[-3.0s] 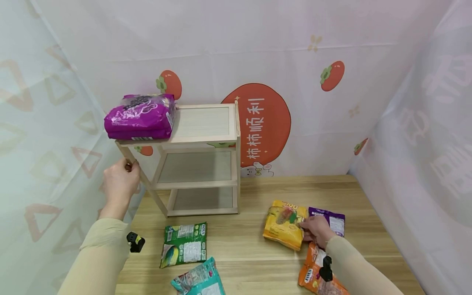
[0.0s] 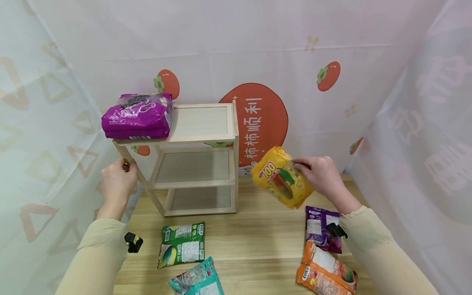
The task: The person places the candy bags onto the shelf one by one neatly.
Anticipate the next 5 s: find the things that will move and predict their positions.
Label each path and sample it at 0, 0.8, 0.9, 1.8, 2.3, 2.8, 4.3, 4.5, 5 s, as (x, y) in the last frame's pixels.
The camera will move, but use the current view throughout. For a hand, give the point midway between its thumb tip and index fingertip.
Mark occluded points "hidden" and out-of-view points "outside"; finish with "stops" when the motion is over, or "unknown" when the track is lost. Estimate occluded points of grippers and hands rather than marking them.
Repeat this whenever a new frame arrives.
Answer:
yellow mango candy bag: (282, 178) (268, 183) (265, 182) (240, 168) (231, 147) (220, 131) (210, 116) stops
right hand: (291, 164) (273, 166) (271, 166) (250, 144) (243, 123) (236, 108) (237, 104) (240, 105) (221, 118)

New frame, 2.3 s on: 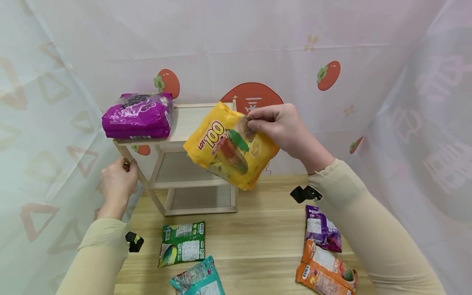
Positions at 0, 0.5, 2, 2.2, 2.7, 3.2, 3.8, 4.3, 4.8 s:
yellow mango candy bag: (231, 147) (220, 131) (210, 116) (210, 116) (210, 116) (212, 116) (205, 115) stops
right hand: (243, 123) (236, 108) (237, 104) (240, 105) (221, 118) (220, 128) (214, 126) (223, 122) (232, 140)

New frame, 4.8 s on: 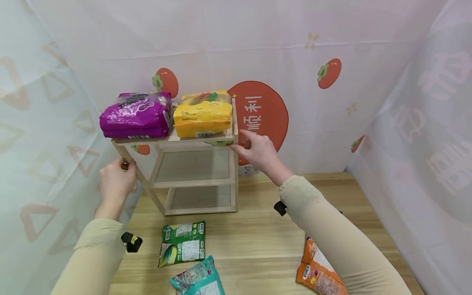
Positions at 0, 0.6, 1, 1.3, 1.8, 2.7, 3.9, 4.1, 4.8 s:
green Fox's candy bag: (182, 243) (182, 243) (182, 243) (182, 243) (184, 243) (186, 243) (184, 233) (185, 233) (192, 235)
left hand: (126, 163) (130, 178) (150, 216) (155, 230) (160, 243) (158, 248) (167, 220) (172, 219) (187, 222)
right hand: (231, 139) (230, 159) stops

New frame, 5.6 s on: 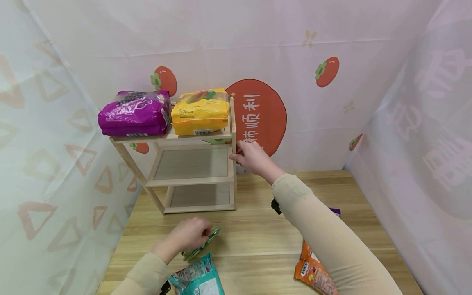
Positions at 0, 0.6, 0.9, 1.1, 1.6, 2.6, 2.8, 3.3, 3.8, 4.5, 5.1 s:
green Fox's candy bag: (201, 244) (204, 248) (204, 248) (204, 248) (202, 248) (201, 244) (200, 243) (198, 239) (195, 233) (192, 225) (185, 213)
left hand: (202, 239) (189, 246) (184, 248) (182, 254) (184, 262) (183, 250) (183, 247) (184, 240) (181, 232) (177, 224) (169, 213)

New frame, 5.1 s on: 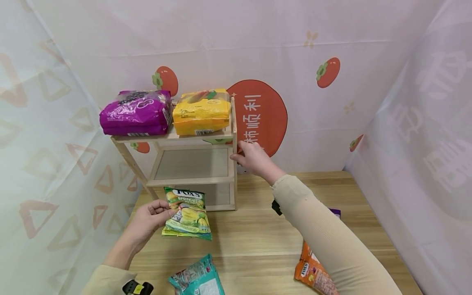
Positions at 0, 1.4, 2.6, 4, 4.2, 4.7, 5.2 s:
green Fox's candy bag: (186, 213) (178, 193) (174, 186) (173, 180) (173, 178) (173, 171) (172, 171)
left hand: (169, 212) (158, 190) (153, 185) (151, 185) (151, 183) (149, 182) (153, 184)

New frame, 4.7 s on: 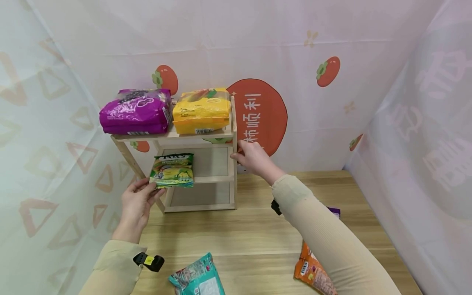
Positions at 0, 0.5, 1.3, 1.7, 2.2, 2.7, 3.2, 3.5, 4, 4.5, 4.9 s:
left hand: (149, 181) (153, 183) (173, 190) (173, 186) (171, 182) (170, 180) (170, 177) (170, 177) (170, 179) (172, 185) (178, 199)

